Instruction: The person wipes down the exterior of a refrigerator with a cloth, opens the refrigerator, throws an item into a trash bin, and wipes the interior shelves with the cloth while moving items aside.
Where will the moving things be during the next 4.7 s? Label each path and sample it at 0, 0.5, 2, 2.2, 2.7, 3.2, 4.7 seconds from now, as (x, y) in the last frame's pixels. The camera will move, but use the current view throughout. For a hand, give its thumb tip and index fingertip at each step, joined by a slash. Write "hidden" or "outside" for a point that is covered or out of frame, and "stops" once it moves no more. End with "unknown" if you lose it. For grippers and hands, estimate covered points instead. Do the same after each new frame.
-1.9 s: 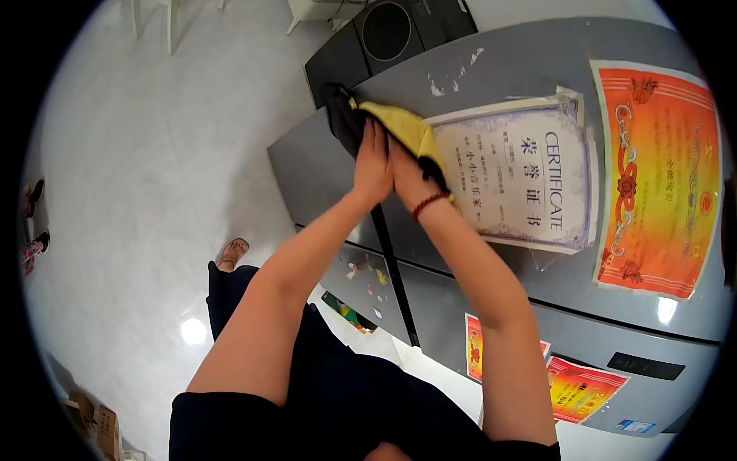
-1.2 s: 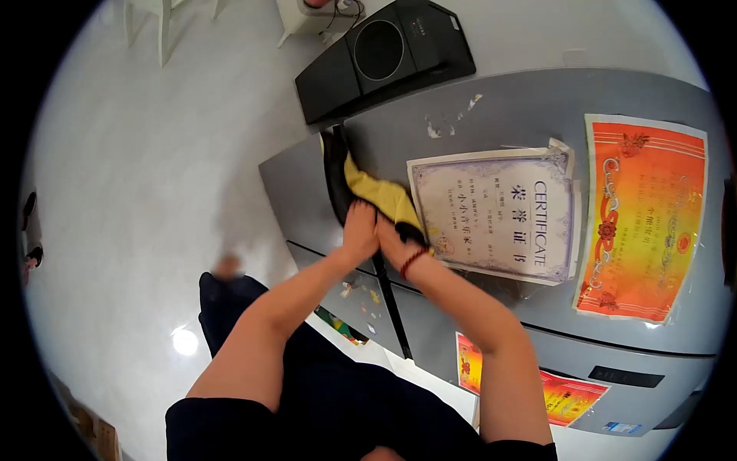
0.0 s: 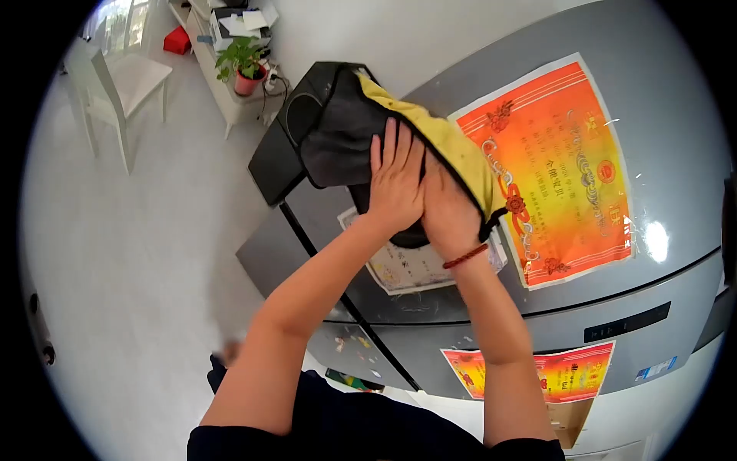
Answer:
yellow and gray cleaning cloth: (397, 150) (438, 104) (487, 341) (463, 363) (507, 385) (599, 393) (648, 371)
left hand: (429, 167)/(420, 137) (467, 104)/(456, 65) (485, 340)/(498, 323) (455, 363)/(464, 353) (495, 389)/(509, 385) (602, 395)/(616, 390) (665, 366)/(671, 344)
right hand: (427, 184)/(431, 150) (467, 115)/(472, 79) (487, 358)/(504, 345) (466, 381)/(478, 370) (511, 393)/(523, 391) (598, 395)/(609, 396) (652, 390)/(661, 379)

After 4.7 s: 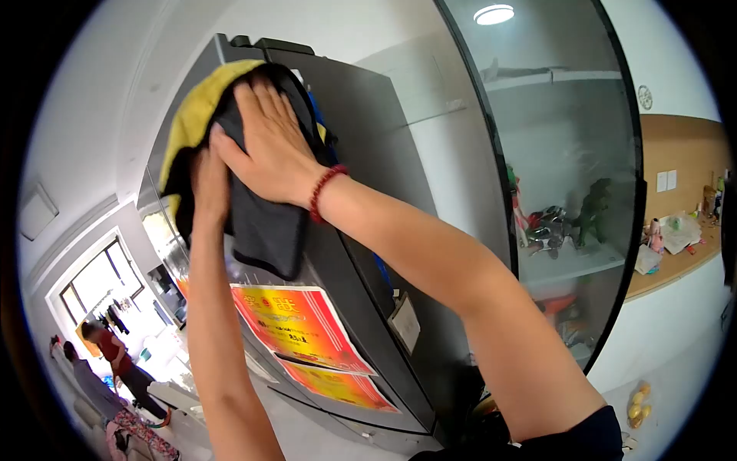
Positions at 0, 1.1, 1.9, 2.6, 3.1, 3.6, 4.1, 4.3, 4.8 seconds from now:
yellow and gray cleaning cloth: (244, 161) (311, 313) (351, 364) (380, 413) (314, 395) (310, 399) (306, 392) (325, 380) (339, 374)
left hand: (214, 135)/(221, 131) (307, 293)/(306, 277) (359, 360)/(356, 359) (389, 405)/(378, 402) (319, 387)/(313, 382) (319, 392)/(319, 387) (307, 391)/(295, 377) (321, 381)/(309, 365) (362, 364)/(348, 346)
right hand: (221, 136)/(244, 84) (307, 301)/(304, 282) (354, 369)/(340, 354) (389, 417)/(363, 413) (321, 405)/(305, 393) (324, 414)/(310, 399) (324, 398)/(322, 379) (348, 391)/(353, 369) (352, 373)/(384, 348)

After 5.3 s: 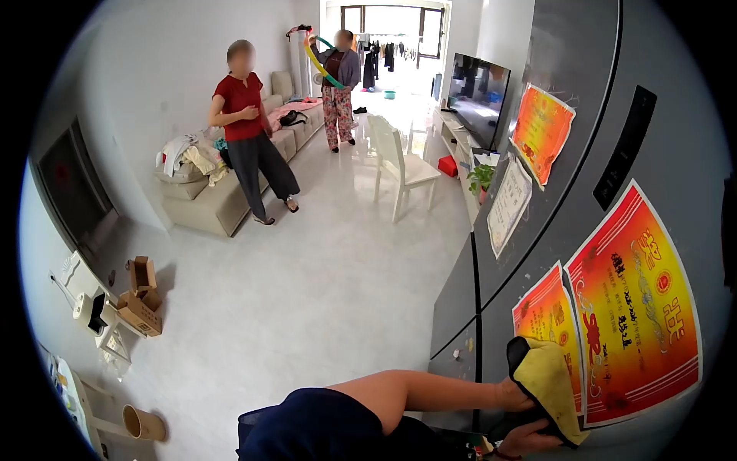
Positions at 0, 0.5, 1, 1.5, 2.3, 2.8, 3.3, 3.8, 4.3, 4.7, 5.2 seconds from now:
yellow and gray cleaning cloth: (541, 390) (543, 389) (583, 386) (577, 382) (577, 383) (577, 383) (576, 383) (546, 392) (548, 409) (643, 407) (548, 420)
left hand: (538, 401)/(554, 383) (551, 376)/(563, 344) (602, 397)/(620, 350) (589, 392)/(614, 354) (580, 393)/(607, 358) (579, 394)/(606, 359) (579, 394)/(605, 360) (553, 399)/(576, 368) (536, 405)/(552, 373) (635, 406)/(659, 355) (545, 440)/(569, 413)
right hand: (548, 421)/(566, 429) (556, 419)/(578, 430) (610, 411)/(634, 414) (605, 413)/(628, 422) (591, 416)/(618, 425) (592, 416)/(618, 424) (590, 417)/(618, 426) (557, 422)/(585, 435) (539, 419)/(562, 414) (643, 413)/(675, 399) (552, 421)/(570, 418)

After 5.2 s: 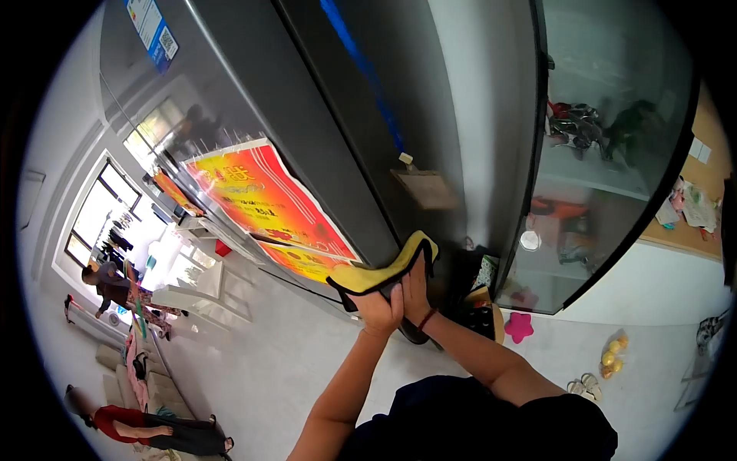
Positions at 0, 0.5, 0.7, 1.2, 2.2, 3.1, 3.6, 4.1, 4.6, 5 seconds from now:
yellow and gray cleaning cloth: (386, 277) (330, 209) (335, 216) (352, 217) (354, 219) (393, 129) (378, 15) outside outside outside
left hand: (399, 287)/(371, 261) (346, 196)/(294, 179) (359, 199)/(308, 183) (364, 217)/(318, 197) (365, 212)/(318, 198) (408, 140)/(392, 125) (387, 32)/outside outside outside outside
right hand: (399, 267)/(411, 243) (345, 153)/(364, 104) (364, 155)/(376, 106) (383, 175)/(394, 138) (382, 171)/(392, 129) (396, 117)/(398, 87) outside outside outside outside

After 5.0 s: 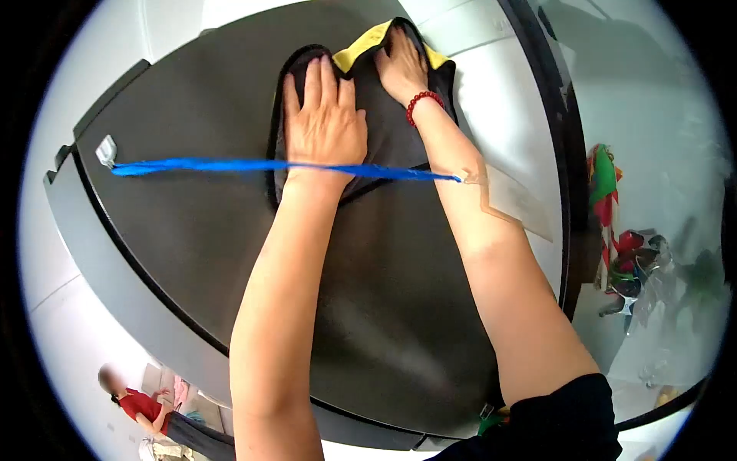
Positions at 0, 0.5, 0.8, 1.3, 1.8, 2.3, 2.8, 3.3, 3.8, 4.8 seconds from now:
yellow and gray cleaning cloth: (359, 109) (430, 226) (378, 243) (409, 294) (411, 310) (328, 337) (257, 387) (282, 398) (330, 421) (276, 406)
left hand: (359, 107)/(343, 71) (433, 226)/(423, 195) (377, 265)/(361, 228) (412, 304)/(400, 273) (409, 330)/(393, 308) (331, 353)/(308, 339) (243, 393)/(215, 373) (272, 408)/(255, 383) (317, 430)/(307, 408) (277, 403)/(262, 379)
right hand: (376, 49)/(397, 25) (453, 179)/(475, 165) (374, 207)/(397, 160) (431, 260)/(451, 241) (430, 270)/(453, 242) (316, 327)/(311, 285) (258, 377)/(229, 339) (275, 401)/(238, 382) (332, 428)/(316, 406) (267, 407)/(250, 378)

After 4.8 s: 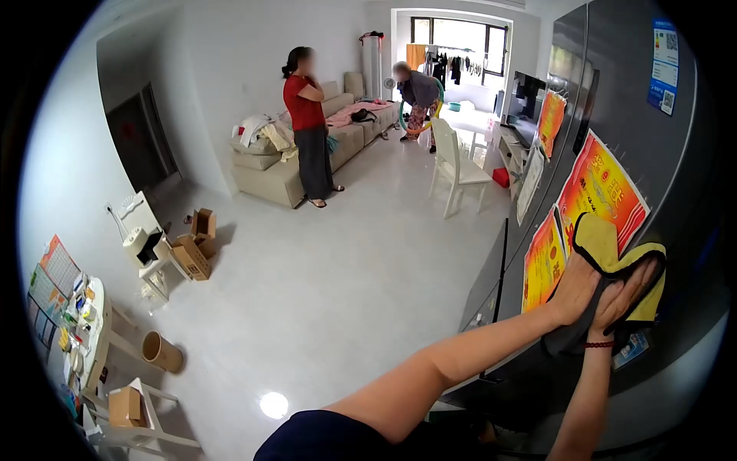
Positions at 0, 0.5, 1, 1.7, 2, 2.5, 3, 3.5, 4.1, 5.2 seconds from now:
yellow and gray cleaning cloth: (607, 280) (609, 282) (609, 271) (610, 274) (610, 276) (611, 279) (633, 264) (626, 263) (625, 265) (616, 269)
left hand: (598, 276)/(605, 248) (593, 273)/(600, 245) (608, 254)/(607, 229) (607, 261)/(609, 225) (607, 260)/(609, 226) (611, 274)/(615, 234) (628, 246)/(634, 216) (627, 253)/(632, 213) (621, 254)/(611, 244) (620, 251)/(615, 240)
right hand: (622, 280)/(648, 257) (620, 280)/(645, 254) (619, 284)/(640, 257) (617, 282)/(640, 256) (617, 285)/(640, 256) (615, 285)/(638, 258) (639, 256)/(665, 223) stops

